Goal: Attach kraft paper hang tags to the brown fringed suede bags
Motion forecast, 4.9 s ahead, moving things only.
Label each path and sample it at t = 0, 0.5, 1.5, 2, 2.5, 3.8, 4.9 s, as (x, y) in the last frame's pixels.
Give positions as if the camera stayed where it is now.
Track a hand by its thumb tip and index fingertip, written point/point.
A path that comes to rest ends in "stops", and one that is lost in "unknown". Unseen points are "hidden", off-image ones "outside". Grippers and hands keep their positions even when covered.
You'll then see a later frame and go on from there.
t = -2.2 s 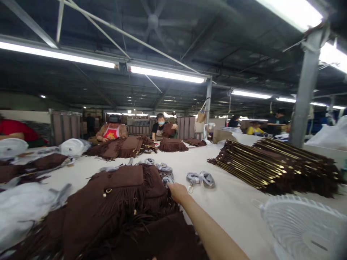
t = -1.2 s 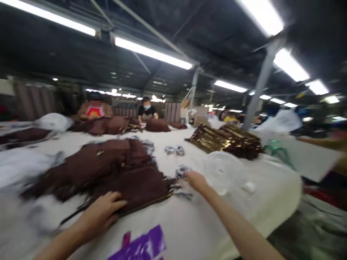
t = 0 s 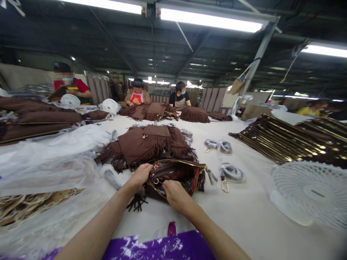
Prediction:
brown fringed suede bag: (176, 177) (178, 177) (181, 178) (186, 179) (191, 180) (185, 183) hidden
coiled strap in grey wrapping: (232, 173) (232, 173) (232, 173) (232, 173) (202, 144) (122, 191) (122, 191)
right hand: (165, 187)/(162, 195) (160, 185)/(159, 183) (150, 186)/(151, 184) unknown

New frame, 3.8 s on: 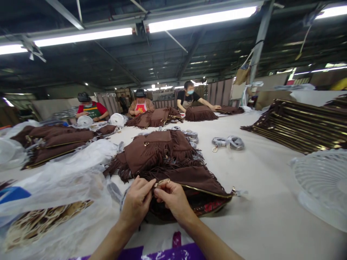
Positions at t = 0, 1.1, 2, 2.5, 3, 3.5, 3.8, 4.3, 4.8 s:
brown fringed suede bag: (187, 189) hidden (188, 184) (184, 188) (183, 188) (185, 188) (185, 188) (177, 193) (177, 193)
coiled strap in grey wrapping: (126, 198) (126, 198) (126, 198) (126, 198) (126, 198) (126, 198) (126, 198) (134, 200) outside

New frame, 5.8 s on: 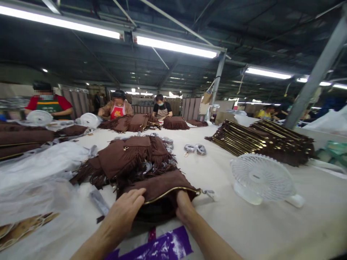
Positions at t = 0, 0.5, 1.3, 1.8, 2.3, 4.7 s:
brown fringed suede bag: (157, 191) (156, 195) (160, 196) (153, 199) (152, 199) (121, 190)
right hand: (167, 182)/(166, 178) (159, 186)/(156, 183) (196, 211)/(200, 219) (199, 220)/(198, 225) (199, 205)/(200, 209) outside

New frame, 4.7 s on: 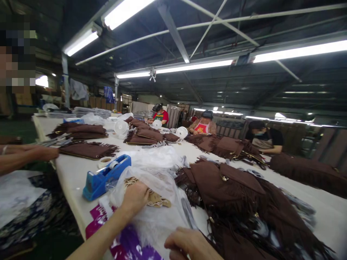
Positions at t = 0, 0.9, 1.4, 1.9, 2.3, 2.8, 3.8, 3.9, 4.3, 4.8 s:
kraft paper hang tag: hidden (148, 201) (145, 197) (171, 205) (194, 222) (196, 238) outside outside outside outside
left hand: (146, 190)/(148, 191) (141, 189)/(143, 191) (140, 187)/(143, 191) (141, 187)/(143, 191) (154, 198)/(156, 199) (155, 197)/(154, 205) outside outside (248, 243)/(240, 254) outside
right hand: (172, 253)/(163, 253) (150, 208)/(146, 199) (150, 207)/(149, 206) (169, 197)/(168, 205) (196, 217)/(198, 228) (197, 236)/(187, 223) outside outside (262, 256)/(245, 249) outside

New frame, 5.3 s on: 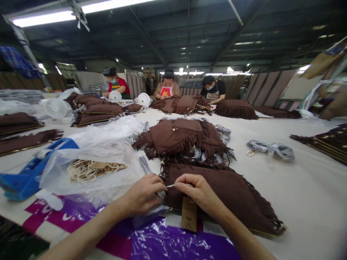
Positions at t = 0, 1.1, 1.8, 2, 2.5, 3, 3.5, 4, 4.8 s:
brown fringed suede bag: (223, 199) (216, 196) (216, 198) (216, 197) (217, 199) (217, 198) (215, 196) (216, 196) (218, 195)
kraft paper hang tag: (189, 214) (187, 210) (187, 208) (187, 209) (187, 210) (184, 212) (182, 210) stops
left hand: (162, 199)/(167, 194) (156, 186)/(161, 191) (161, 177)/(166, 179) (161, 176)/(166, 178) (162, 177)/(169, 179) (163, 175)/(169, 180) (162, 175)/(169, 179) (162, 175)/(170, 178) (154, 186)/(159, 191)
right hand: (175, 185)/(176, 192) (173, 188)/(172, 195) (172, 186)/(172, 192) (171, 184)/(172, 191) (169, 186)/(168, 193) (172, 183)/(172, 190) (169, 182)/(169, 189) (168, 182)/(170, 189) (166, 183)/(169, 184)

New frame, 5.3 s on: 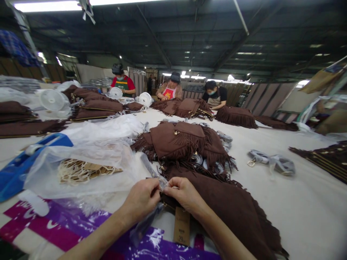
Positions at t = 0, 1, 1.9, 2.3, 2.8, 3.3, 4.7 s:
kraft paper hang tag: (182, 226) (176, 210) (175, 209) (171, 200) (167, 205) hidden (141, 162)
left hand: (155, 191)/(156, 197) (161, 187)/(159, 188) (163, 184)/(156, 191) (162, 182)/(156, 185) (155, 178)/(153, 179) (157, 191)/(164, 191) (131, 166)/(133, 157)
right hand: (165, 190)/(167, 193) (162, 180)/(162, 185) (163, 180)/(164, 186) (163, 180)/(165, 183) (168, 209)/(157, 202) (164, 186)/(163, 189) (168, 188)/(166, 190)

